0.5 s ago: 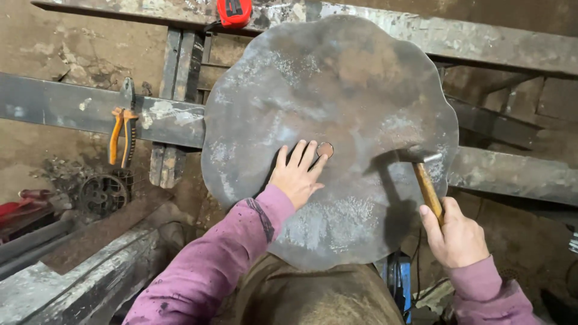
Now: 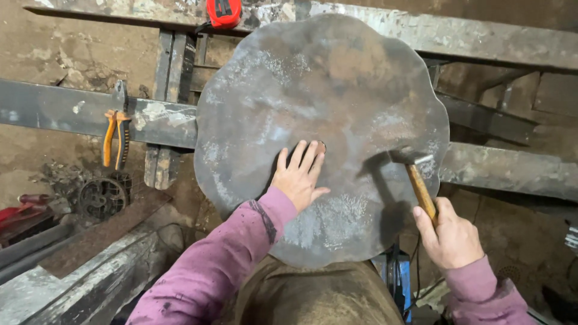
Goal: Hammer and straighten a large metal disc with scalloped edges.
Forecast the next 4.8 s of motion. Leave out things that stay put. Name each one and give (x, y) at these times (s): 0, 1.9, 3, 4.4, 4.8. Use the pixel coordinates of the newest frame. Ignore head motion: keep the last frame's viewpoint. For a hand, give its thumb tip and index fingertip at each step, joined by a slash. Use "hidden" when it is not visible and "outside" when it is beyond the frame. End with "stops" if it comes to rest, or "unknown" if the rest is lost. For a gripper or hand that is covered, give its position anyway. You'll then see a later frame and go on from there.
large scalloped metal disc: (322, 144) (325, 160) (389, 181) (434, 170) (421, 173)
hammer with wooden handle: (417, 181) (518, 178) outside outside outside
left hand: (327, 192)/(321, 155) (174, 164)/(236, 144) (244, 126)/(237, 141) (303, 132)/(295, 135) (293, 134)/(285, 134)
right hand: (418, 211)/(433, 207) (521, 192)/(543, 193) (468, 198)/(467, 195) (516, 200)/(514, 204) (544, 208)/(556, 193)

